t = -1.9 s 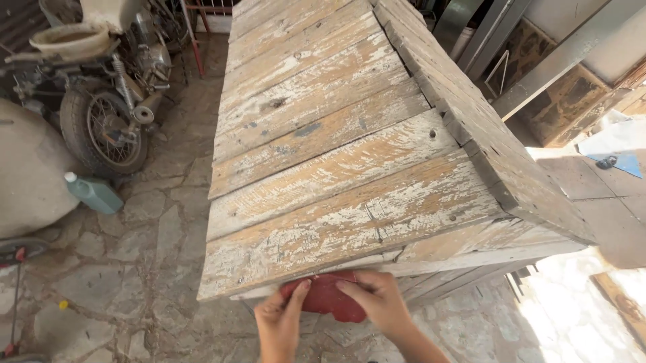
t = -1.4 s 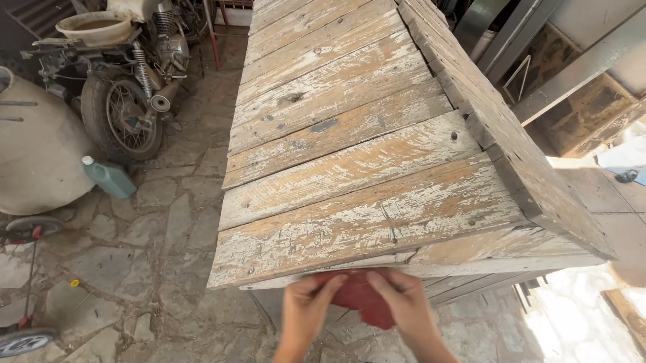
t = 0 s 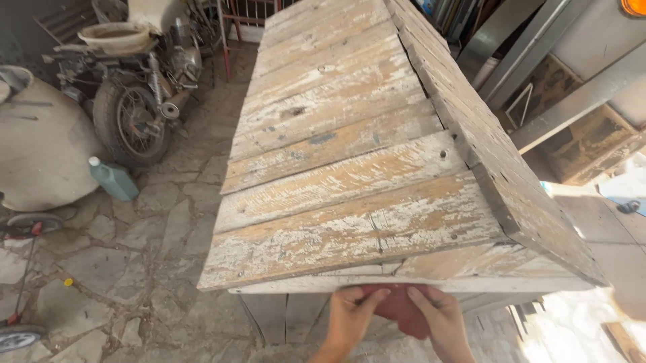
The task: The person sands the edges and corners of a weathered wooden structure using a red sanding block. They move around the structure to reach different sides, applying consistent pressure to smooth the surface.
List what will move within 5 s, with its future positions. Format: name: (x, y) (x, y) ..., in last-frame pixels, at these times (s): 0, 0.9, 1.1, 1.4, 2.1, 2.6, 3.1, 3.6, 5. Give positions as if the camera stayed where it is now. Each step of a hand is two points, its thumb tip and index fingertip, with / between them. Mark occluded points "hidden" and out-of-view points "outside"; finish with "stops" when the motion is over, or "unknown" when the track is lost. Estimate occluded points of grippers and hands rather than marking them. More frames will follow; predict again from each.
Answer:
red sandpaper sheet: (398, 307) (359, 310) (356, 311) (348, 307) (391, 305) (387, 301) (432, 296) (457, 295) (478, 295)
left hand: (387, 290)/(375, 309) (348, 300)/(350, 296) (343, 299)/(346, 295) (336, 297)/(336, 309) (381, 298)/(369, 318) (374, 291)/(357, 313) (423, 288)/(417, 306) (445, 289)/(417, 308) (469, 286)/(470, 289)
right hand: (412, 292)/(404, 292) (372, 298)/(367, 301) (369, 298)/(365, 297) (362, 294)/(358, 298) (406, 295)/(400, 301) (402, 290)/(393, 290) (447, 286)/(440, 286) (469, 285)/(462, 284) (491, 285)/(485, 284)

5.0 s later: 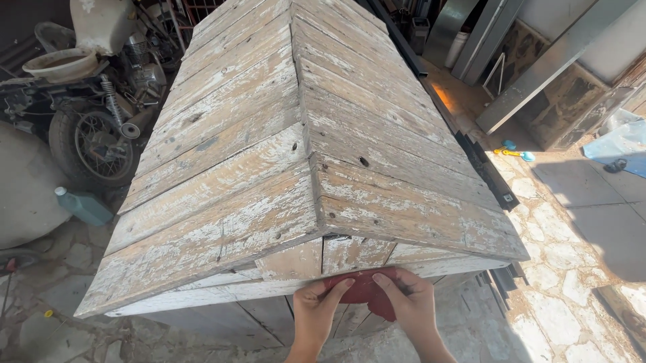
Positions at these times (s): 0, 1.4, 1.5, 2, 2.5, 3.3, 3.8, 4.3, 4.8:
red sandpaper sheet: (363, 289) (334, 300) (287, 306) (294, 306) (354, 302) (319, 301) (390, 294) (395, 290) (413, 289)
left hand: (351, 281)/(353, 284) (322, 288)/(294, 315) (274, 298)/(267, 318) (279, 299)/(284, 294) (340, 293)/(342, 296) (308, 298)/(285, 322) (340, 290)/(343, 280) (379, 300)/(370, 290) (406, 283)/(407, 280)
right hand: (378, 277)/(374, 276) (349, 286)/(348, 285) (305, 293)/(302, 296) (311, 293)/(308, 295) (369, 288)/(363, 287) (325, 295)/(319, 292) (403, 284)/(396, 280) (405, 283)/(398, 279) (420, 282)/(413, 279)

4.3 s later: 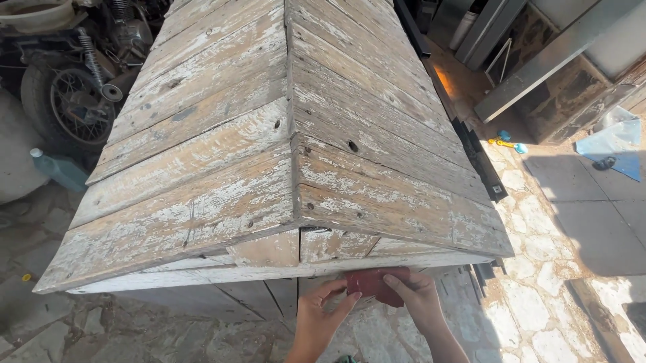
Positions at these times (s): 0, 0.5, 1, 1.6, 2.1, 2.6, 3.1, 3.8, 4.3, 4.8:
red sandpaper sheet: (376, 284) (394, 286) (375, 288) (425, 284) (427, 279) (448, 271) (443, 274) (497, 274) (450, 279) (352, 287)
left hand: (358, 296)/(350, 285) (388, 281)/(389, 277) (365, 281)/(341, 305) (416, 278)/(387, 299) (417, 273)/(387, 294) (437, 266)/(411, 290) (434, 270)/(426, 297) (494, 265)/(497, 261) (444, 271)/(444, 277) (340, 279)/(318, 303)
right hand: (387, 278)/(381, 273) (402, 278)/(395, 274) (383, 281)/(378, 275) (432, 278)/(426, 272) (437, 273)/(429, 269) (456, 264)/(450, 261) (454, 268)/(448, 264) (504, 267)/(499, 261) (460, 271)/(455, 267) (363, 280)/(357, 277)

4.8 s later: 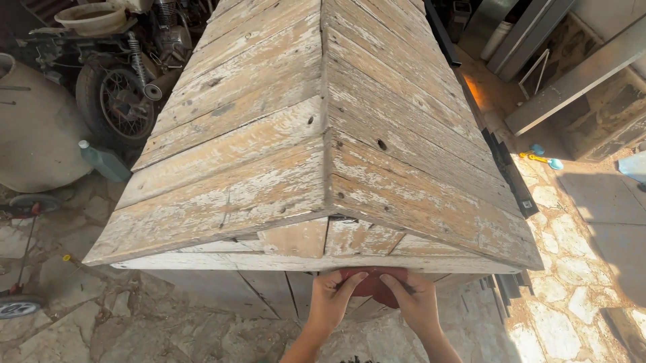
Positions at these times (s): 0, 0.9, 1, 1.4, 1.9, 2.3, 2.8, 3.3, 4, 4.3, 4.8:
red sandpaper sheet: (373, 283) (350, 280) (391, 278) (340, 279) (196, 275) (394, 275) (402, 279) (205, 278) (382, 284) (289, 282) (281, 280)
left hand: (363, 275)/(340, 295) (336, 268)/(343, 266) (379, 264)/(383, 268) (325, 266)/(305, 293) (184, 267)/(189, 261) (389, 260)/(362, 286) (394, 269)/(364, 287) (190, 269)/(194, 267) (375, 267)/(346, 286) (278, 266)/(271, 285) (271, 267)/(242, 287)
right hand: (385, 277)/(379, 274) (364, 271)/(359, 265) (406, 268)/(402, 262) (355, 269)/(351, 264) (208, 267)/(207, 261) (408, 265)/(405, 259) (415, 272)/(413, 264) (216, 266)/(231, 287) (393, 275)/(391, 270) (302, 271)/(299, 269) (298, 265)/(291, 275)

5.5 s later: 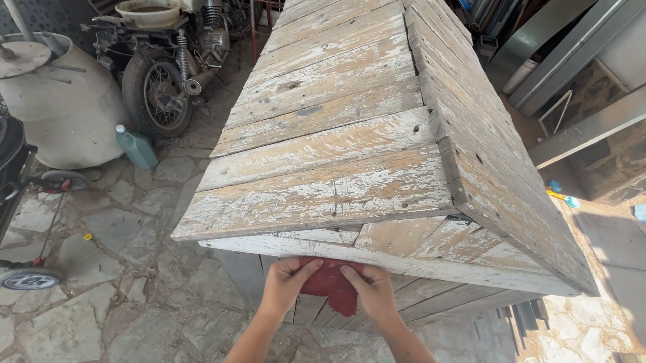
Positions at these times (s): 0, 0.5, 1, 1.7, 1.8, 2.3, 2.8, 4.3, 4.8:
red sandpaper sheet: (329, 282) (333, 281) (444, 292) (309, 271) (355, 278) (468, 289) (256, 264) (253, 269) (354, 283)
left hand: (318, 263)/(310, 282) (320, 263)/(316, 278) (434, 271)/(424, 292) (297, 253)/(299, 260) (344, 259)/(335, 280) (458, 268)/(426, 287) (244, 242)/(250, 247) (237, 245)/(241, 242) (339, 256)/(341, 268)
right hand: (344, 268)/(338, 271) (351, 268)/(343, 263) (460, 279)/(451, 277) (327, 257)/(322, 267) (374, 265)/(367, 261) (486, 274)/(477, 271) (273, 249)/(269, 261) (276, 257)/(272, 257) (377, 272)/(373, 267)

